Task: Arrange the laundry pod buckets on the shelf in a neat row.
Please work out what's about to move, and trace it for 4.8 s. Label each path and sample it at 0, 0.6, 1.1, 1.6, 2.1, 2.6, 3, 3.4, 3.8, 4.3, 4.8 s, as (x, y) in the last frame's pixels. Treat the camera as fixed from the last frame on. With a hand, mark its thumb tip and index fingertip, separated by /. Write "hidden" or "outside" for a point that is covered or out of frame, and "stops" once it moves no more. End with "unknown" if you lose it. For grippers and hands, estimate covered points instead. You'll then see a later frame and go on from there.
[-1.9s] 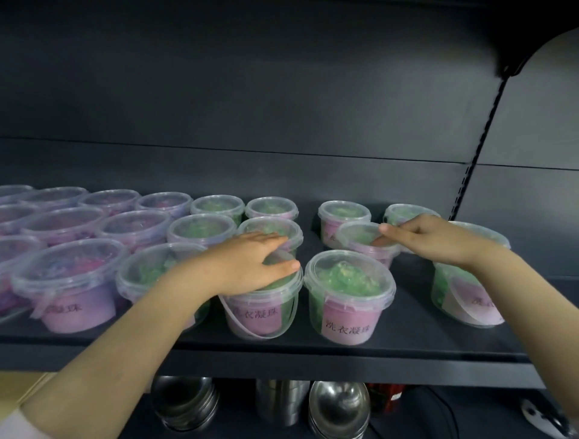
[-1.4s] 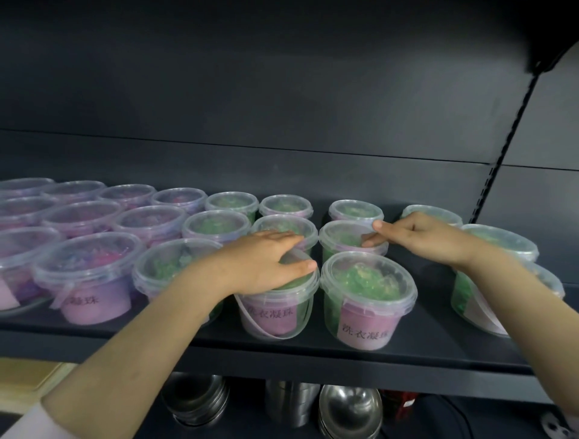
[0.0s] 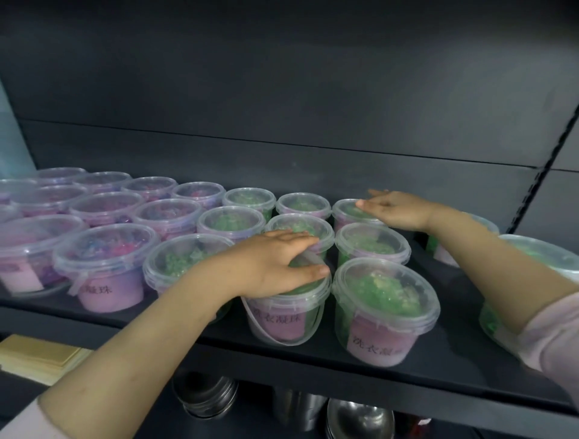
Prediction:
green laundry pod bucket with pink label: (383, 311) (383, 311) (383, 311) (379, 308) (375, 312) (394, 319) stops
green laundry pod bucket with pink label: (511, 321) (511, 321) (511, 321) (511, 321) (511, 321) (511, 321) outside (528, 346) (509, 340) (495, 339) (496, 346)
left hand: (328, 267)/(320, 233) (331, 269)/(321, 233) (332, 271)/(324, 235) (331, 265)/(322, 231) (330, 258)/(329, 233) (408, 306)/(403, 285) (420, 303)/(411, 289) (415, 298)/(412, 290) (420, 302)/(412, 293) (413, 302)/(400, 308) (422, 321)/(400, 316)
right hand: (354, 198)/(350, 202) (379, 225)/(361, 242) (397, 289)/(371, 265) (385, 318)/(371, 288) (379, 312)/(368, 285) (540, 313)/(526, 287) (565, 333)/(549, 314) (520, 348)/(506, 323) (515, 347)/(506, 327) (513, 350)/(505, 326) (520, 360)/(506, 330)

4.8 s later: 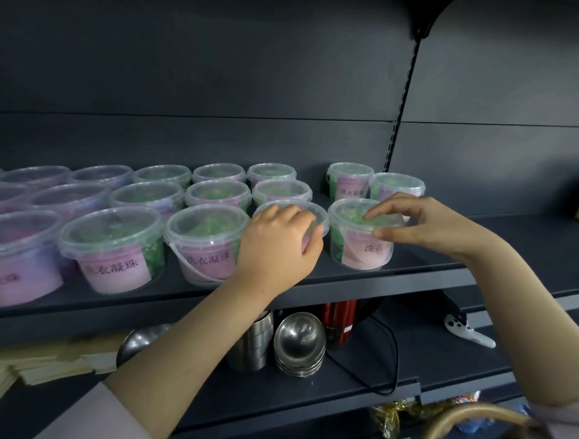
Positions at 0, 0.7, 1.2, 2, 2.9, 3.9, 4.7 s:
green laundry pod bucket with pink label: (396, 191) (390, 195) (380, 198) (336, 190) stops
green laundry pod bucket with pink label: (349, 182) (349, 182) (349, 182) (349, 182) (349, 182) (345, 175) (316, 174)
left hand: (315, 226)/(304, 233) (313, 194)/(304, 181) (317, 194)/(307, 181) stops
right hand: (373, 234)/(366, 219) (402, 187)/(393, 186) (394, 178)/(390, 194) (355, 199)/(341, 191) (377, 221)/(346, 194) (350, 154)/(341, 171) (323, 154)/(313, 170)

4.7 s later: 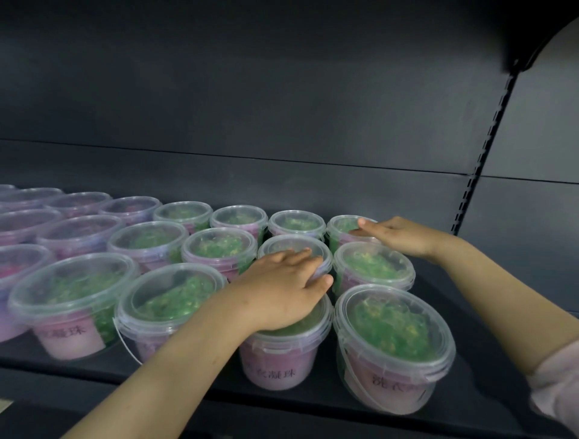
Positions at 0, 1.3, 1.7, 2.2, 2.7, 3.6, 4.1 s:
green laundry pod bucket with pink label: (391, 348) (391, 348) (383, 351) (381, 358) (386, 381) (314, 395) (314, 395)
left hand: (332, 275)/(326, 249) (315, 275)/(331, 261) (288, 341)/(305, 311) (293, 348)/(307, 305) (206, 354)/(234, 291) (169, 330)/(198, 291) (106, 328)/(134, 285)
right hand: (356, 217)/(346, 232) (392, 310)/(369, 275) (392, 385)/(377, 339) (385, 381)/(375, 335) (340, 374)/(333, 326) (270, 346)/(276, 328) (302, 340)/(309, 313)

